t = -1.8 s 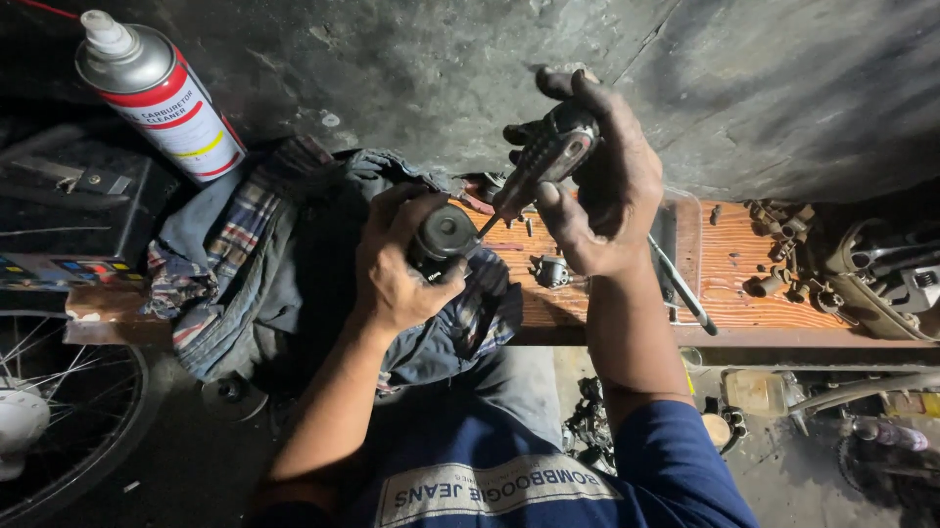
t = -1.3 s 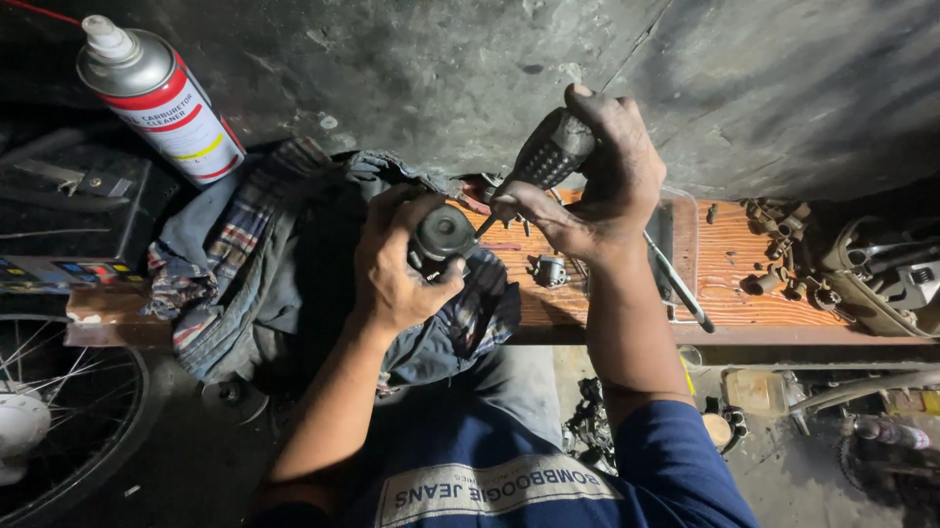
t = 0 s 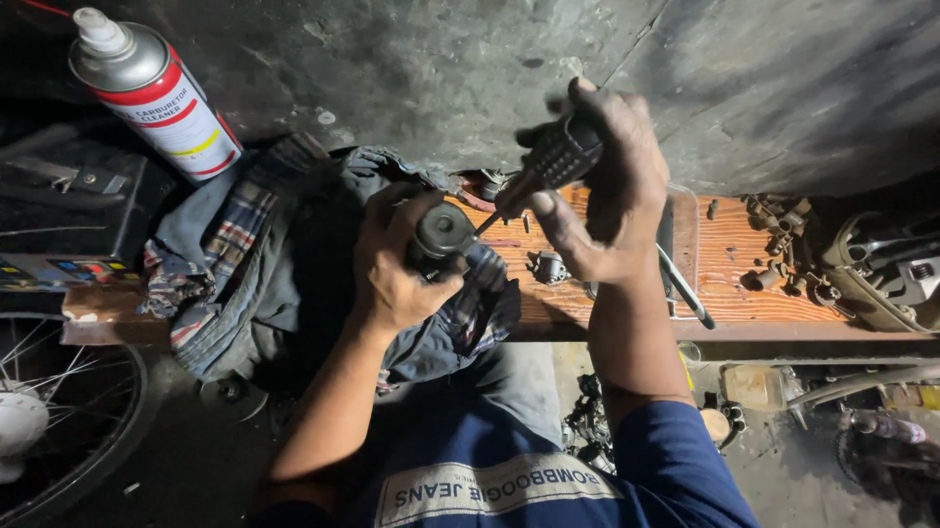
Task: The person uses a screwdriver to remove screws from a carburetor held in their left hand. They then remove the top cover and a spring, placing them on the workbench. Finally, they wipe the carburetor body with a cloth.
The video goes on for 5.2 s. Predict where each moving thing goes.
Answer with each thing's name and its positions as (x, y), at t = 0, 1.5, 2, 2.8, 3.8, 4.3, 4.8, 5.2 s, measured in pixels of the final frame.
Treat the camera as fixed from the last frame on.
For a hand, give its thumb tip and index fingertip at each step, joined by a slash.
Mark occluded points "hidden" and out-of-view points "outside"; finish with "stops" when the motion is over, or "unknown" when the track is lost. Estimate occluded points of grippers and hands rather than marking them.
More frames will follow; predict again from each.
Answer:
metal carburetor with round cap: (439, 238) (439, 240) (439, 240) (441, 240) (443, 237) (442, 239) (459, 244) (459, 245)
black and red screwdriver: (545, 169) (550, 177) (547, 179) (549, 178) (555, 180) (568, 178) (556, 176) (542, 174)
left hand: (454, 257)/(434, 196) (456, 259)/(442, 196) (458, 257)/(440, 198) (462, 257)/(441, 196) (476, 254)/(413, 185) (480, 258)/(409, 187) (496, 262)/(446, 205) (498, 265)/(445, 210)
right hand: (540, 194)/(581, 93) (518, 208)/(582, 113) (528, 211)/(579, 123) (559, 206)/(588, 109) (537, 201)/(589, 113) (559, 213)/(624, 109) (544, 205)/(629, 103) (527, 204)/(603, 100)

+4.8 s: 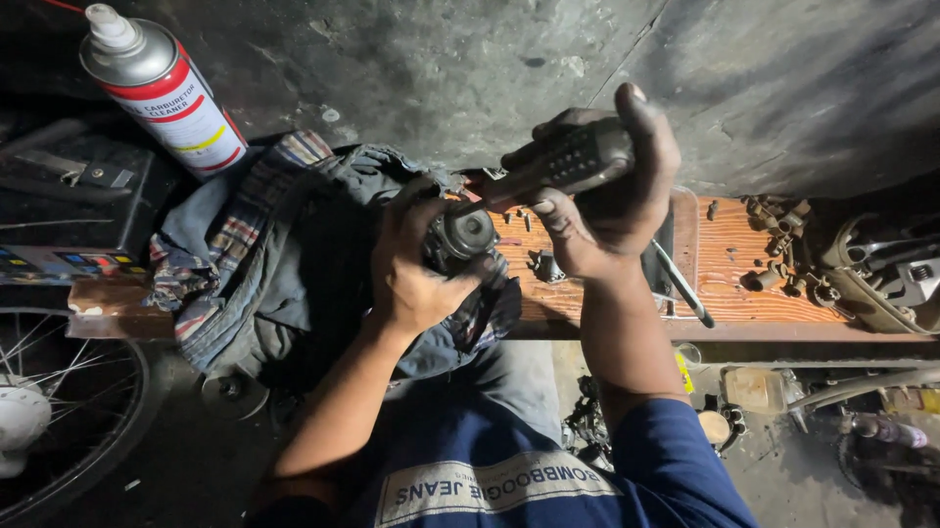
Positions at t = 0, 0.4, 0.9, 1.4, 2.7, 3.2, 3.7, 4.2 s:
black and red screwdriver: (555, 169) (542, 167) (531, 163) (539, 163) (551, 172) stops
right hand: (544, 197)/(627, 96) (527, 197)/(602, 94) (509, 195)/(579, 93) (529, 195)/(582, 89) (528, 220)/(592, 107) (541, 207)/(593, 110) (555, 198)/(596, 105) (558, 210)/(594, 98)

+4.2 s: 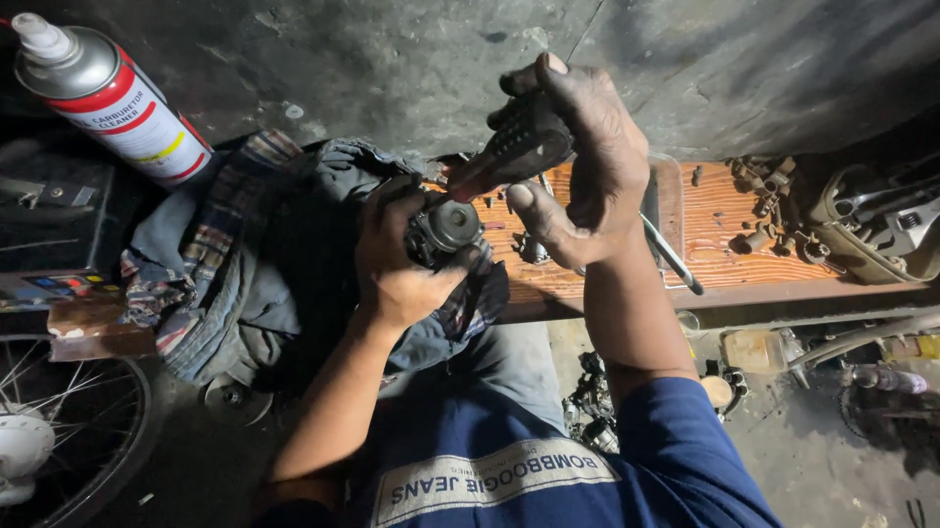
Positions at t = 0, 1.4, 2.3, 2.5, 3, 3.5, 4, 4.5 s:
right hand: (520, 190)/(545, 70) (501, 175)/(560, 60) (521, 174)/(562, 31) (515, 173)/(562, 41) (523, 183)/(555, 57) (533, 186)/(560, 57) (545, 204)/(560, 87) (510, 195)/(554, 85)

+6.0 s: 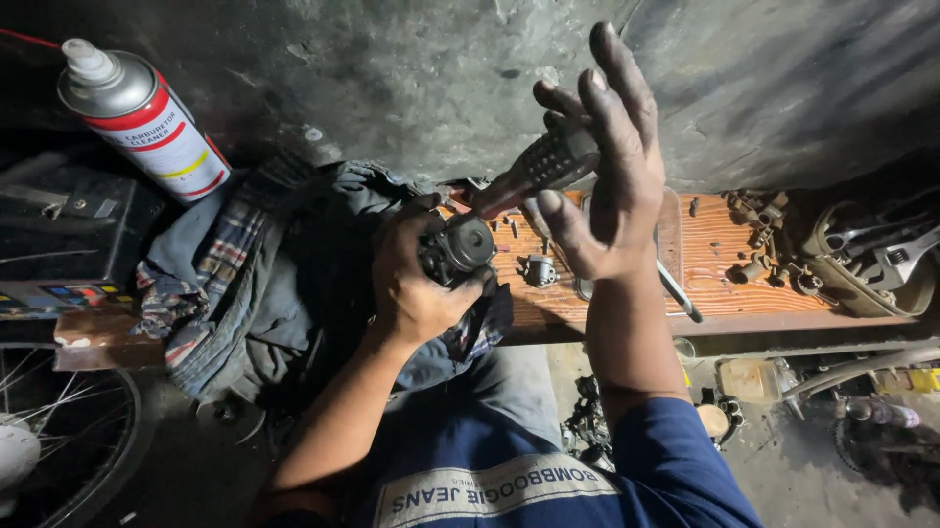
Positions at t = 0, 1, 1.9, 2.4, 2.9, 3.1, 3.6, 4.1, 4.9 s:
right hand: (552, 196)/(590, 82) (538, 182)/(590, 88) (542, 204)/(584, 86) (530, 221)/(586, 105) (521, 214)/(581, 116) (534, 209)/(594, 79) (515, 214)/(589, 100) (531, 205)/(594, 111) (525, 219)/(580, 122)

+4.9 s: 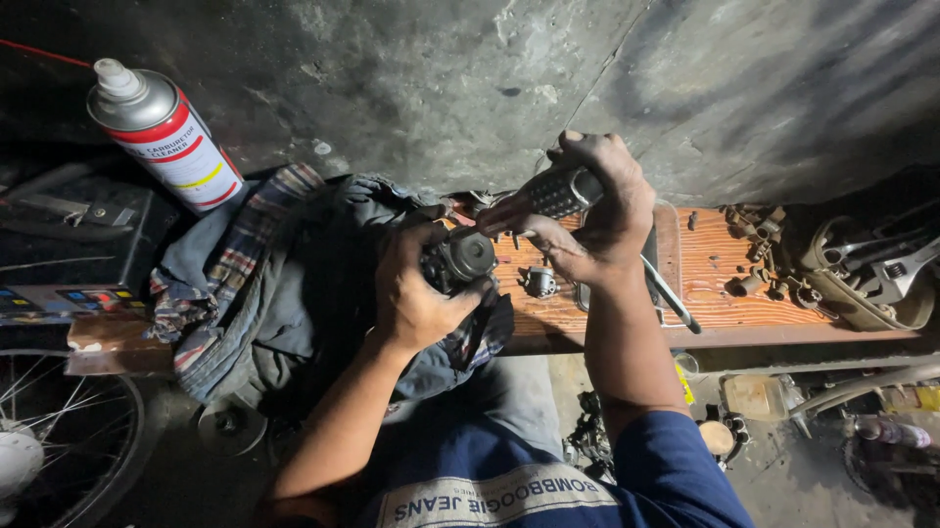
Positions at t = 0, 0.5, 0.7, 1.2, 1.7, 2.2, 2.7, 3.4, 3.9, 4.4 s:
metal carburetor with round cap: (458, 261) (457, 261) (458, 261) (456, 261) (460, 262) (459, 263) (458, 263) (459, 263) (430, 236) (425, 242)
black and red screwdriver: (539, 197) (533, 190) (538, 191) (533, 187) (538, 193) (547, 198) (549, 196) (540, 199) (584, 176) (506, 219)
left hand: (481, 275)/(441, 234) (483, 273)/(442, 234) (484, 276)/(442, 232) (481, 276)/(441, 236) (483, 274)/(443, 234) (482, 276)/(441, 236) (485, 279)/(446, 235) (488, 279)/(446, 233) (461, 253)/(408, 204) (450, 253)/(410, 196)
right hand: (523, 230)/(574, 139) (534, 216)/(582, 129) (526, 214)/(585, 137) (528, 210)/(583, 106) (531, 212)/(582, 110) (525, 225)/(568, 142) (532, 221)/(577, 143) (516, 224)/(567, 144) (574, 187)/(647, 111) (488, 223)/(489, 161)

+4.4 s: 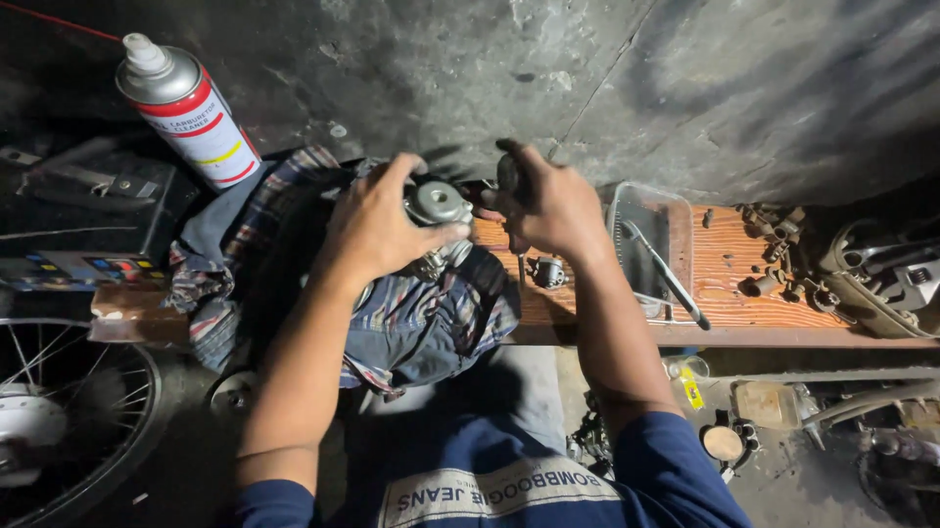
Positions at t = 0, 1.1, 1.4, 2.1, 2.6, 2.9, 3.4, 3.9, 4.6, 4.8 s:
metal carburetor with round cap: (436, 223) (435, 211) (440, 199) (436, 221) (439, 217) (440, 210) (437, 214) (419, 218) (437, 221) (437, 218)
black and red screwdriver: (515, 198) (501, 231) (507, 263) (507, 263) (507, 263) (507, 263) (507, 263) hidden hidden hidden
left hand: (460, 234)/(423, 176) (445, 192)/(413, 166) (409, 143)/(410, 156) (398, 190)/(410, 216) (397, 195)/(409, 204) (417, 228)/(399, 177) (415, 235)/(397, 182) (397, 211)/(388, 165) (430, 186)/(410, 156) (416, 232)/(395, 198)
right hand: (499, 207)/(503, 145) (490, 219)/(489, 200) (487, 217)/(473, 212) (483, 185)/(478, 206) (492, 181)/(487, 196) (483, 187)/(476, 175) (482, 210)/(479, 181) (458, 233)/(458, 198) (459, 242)/(462, 184) (460, 236)/(461, 210)

